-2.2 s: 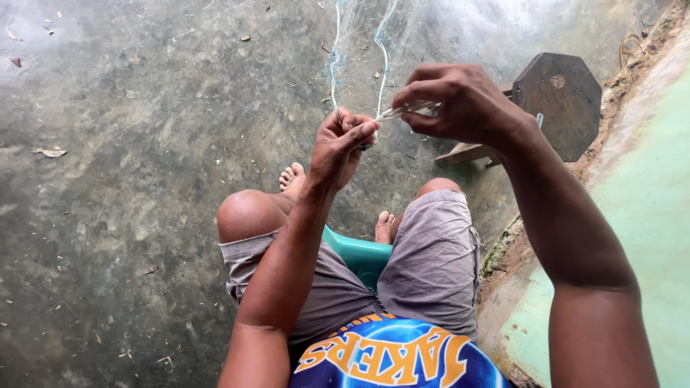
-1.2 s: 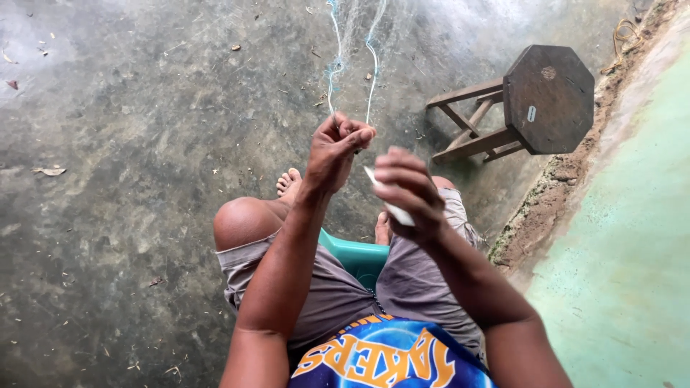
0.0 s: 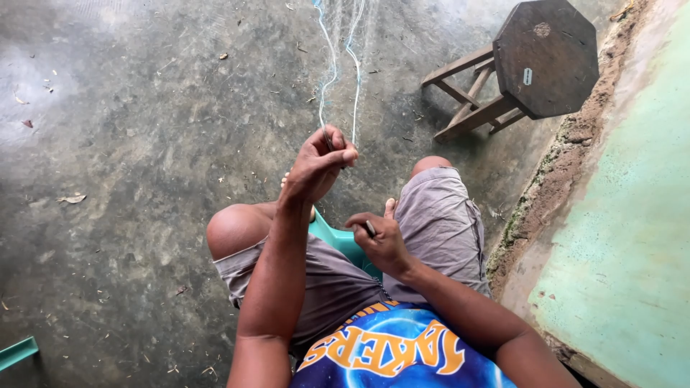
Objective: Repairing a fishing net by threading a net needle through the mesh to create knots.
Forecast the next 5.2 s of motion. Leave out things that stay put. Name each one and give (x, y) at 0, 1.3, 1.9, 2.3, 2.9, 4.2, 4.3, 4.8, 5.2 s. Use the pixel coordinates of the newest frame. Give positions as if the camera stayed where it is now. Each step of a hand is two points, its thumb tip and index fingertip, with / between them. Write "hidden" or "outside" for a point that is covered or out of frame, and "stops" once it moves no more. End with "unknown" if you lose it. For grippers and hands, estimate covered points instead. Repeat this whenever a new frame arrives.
white net needle: (370, 228) (439, 173) (452, 140) (434, 157) (434, 161) (350, 129) (350, 127) (343, 134) (337, 142)
fishing net with pale blue rope: (341, 67) (321, 68) (321, 72) (313, 77) (305, 78) (315, 70) stops
left hand: (353, 154)/(337, 145) (333, 126)/(329, 118) (322, 128)/(320, 121) (308, 130)/(307, 125) (305, 136)/(304, 132) (315, 145)/(303, 143) (314, 144)/(301, 142) (312, 141)/(302, 139) (314, 138)/(305, 136)
right hand: (351, 223)/(343, 224) (409, 179)/(400, 177) (421, 144)/(413, 144) (405, 162)/(399, 162) (403, 168)/(397, 168) (358, 133)/(355, 117) (356, 130)/(355, 116) (347, 135)/(352, 127) (344, 149)/(340, 133)

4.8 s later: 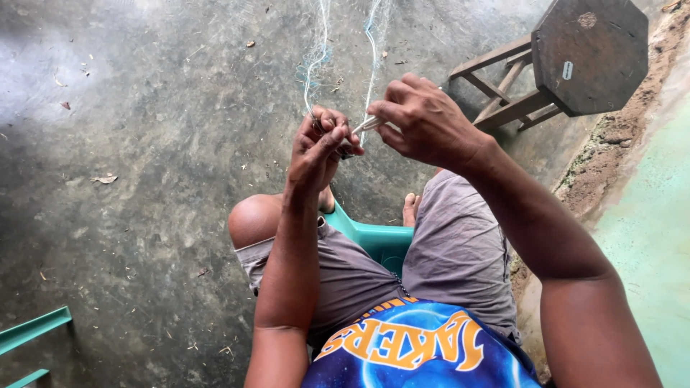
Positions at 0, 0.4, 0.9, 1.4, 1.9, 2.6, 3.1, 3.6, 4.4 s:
white net needle: (371, 124) (365, 132) (383, 177) (378, 121) (372, 120) (364, 126) (361, 127) (343, 126) (468, 94)
left hand: (339, 130)/(329, 128) (341, 127)/(332, 125) (341, 122)/(331, 120) (341, 119)/(331, 118) (344, 120)/(335, 119) (344, 119)/(338, 117) (341, 115)/(334, 115) (349, 124)/(347, 122) (350, 118)/(340, 117)
right hand: (375, 126)/(380, 118) (371, 139)/(368, 123) (370, 191)/(377, 175) (390, 132)/(388, 119) (384, 129)/(379, 121) (373, 129)/(366, 127) (372, 128)/(364, 127) (340, 134)/(348, 107) (471, 97)/(448, 92)

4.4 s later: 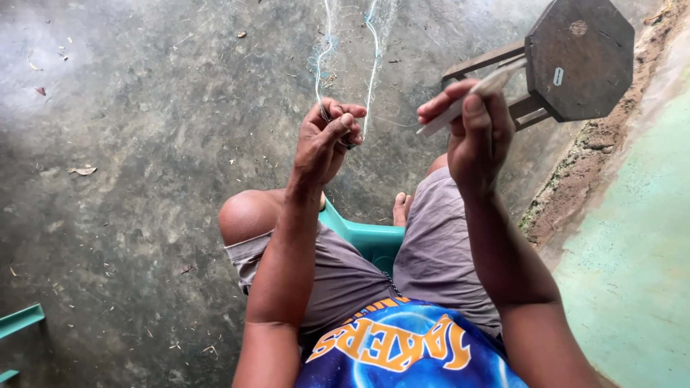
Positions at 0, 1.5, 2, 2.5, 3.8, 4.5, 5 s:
white net needle: (472, 97) hidden (533, 20) (596, 136) (469, 175) (477, 169) hidden
fishing net with pale blue rope: (347, 56) (339, 54) (338, 49) (361, 14) (482, 4) (486, 15) (538, 13)
small razor blade: (557, 77) (557, 77) (557, 77) (557, 77) (576, 71) hidden hidden
left hand: (349, 116)/(338, 114) (358, 119)/(339, 117) (357, 114)/(335, 117) (359, 130)/(335, 129) (383, 206)/(366, 214) (408, 191)/(391, 204) (456, 196)/(437, 203)

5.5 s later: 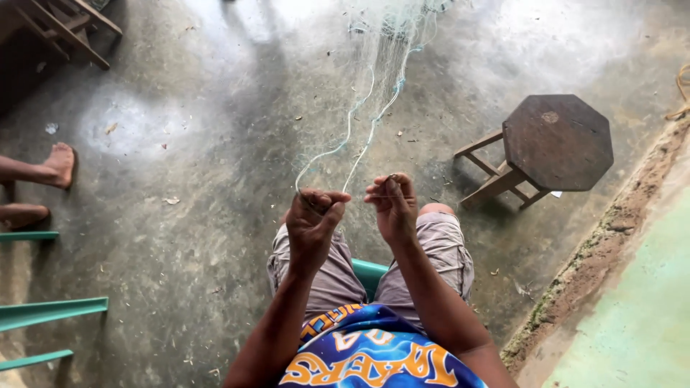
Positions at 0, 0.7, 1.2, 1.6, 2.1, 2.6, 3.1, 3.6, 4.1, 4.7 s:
white net needle: hidden (346, 233) (348, 225) (350, 219) hidden hidden hidden hidden (406, 211) (590, 175)
fishing net with pale blue rope: (375, 92) (332, 99) (326, 103) (326, 107) (317, 120) (323, 126) (317, 132) (323, 132) (342, 118) (350, 92)
small razor blade: (390, 179) (353, 190) (356, 189) (359, 187) (362, 188) (363, 187) (363, 185) (352, 196) (473, 177) (660, 150)
left hand: (343, 202)/(326, 202) (335, 202)/(320, 202) (334, 202)/(320, 202) (335, 202)/(321, 202) (336, 201)/(324, 201) (337, 201)/(323, 199) (336, 200)/(322, 200) (332, 206)/(316, 205) (287, 206)/(275, 202) (236, 205)/(231, 202)
right hand: (390, 180)/(390, 179) (352, 199)/(354, 190) (357, 195)/(356, 189) (359, 194)/(357, 189) (361, 193)/(359, 188) (365, 193)/(362, 189) (364, 190)/(362, 186) (354, 201)/(350, 199) (432, 210)/(428, 207) (658, 149)/(662, 146)

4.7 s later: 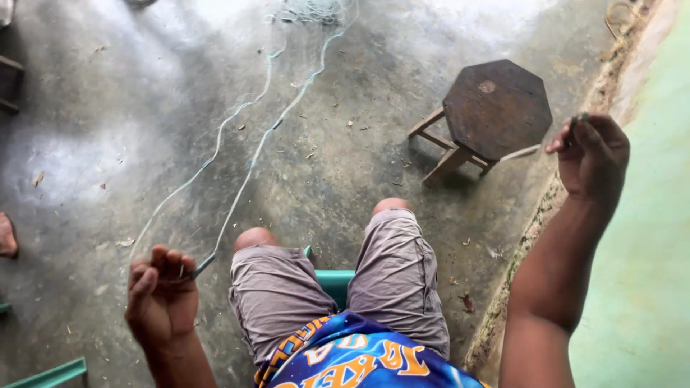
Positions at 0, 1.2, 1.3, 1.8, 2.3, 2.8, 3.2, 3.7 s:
white net needle: (521, 153) (506, 127) stops
fishing net with pale blue rope: (257, 119) (289, 110) (287, 105) (296, 142) (314, 136) (327, 149) (311, 172) (319, 170)
small razor blade: (577, 122) (487, 135) stops
left hand: (154, 274)/(146, 274) (161, 257)/(155, 257) (164, 261)/(159, 258) (220, 316)/(215, 303) (159, 256)/(153, 253) (215, 225)/(213, 222) (215, 228)/(216, 225) (254, 243)/(259, 230)
right hand: (574, 123)/(578, 119) (469, 149)/(477, 131) (459, 152)/(466, 131) (349, 159)/(314, 174) (469, 152)/(455, 145) (475, 204)/(464, 197) (441, 191)/(433, 188) (450, 198)/(447, 200)

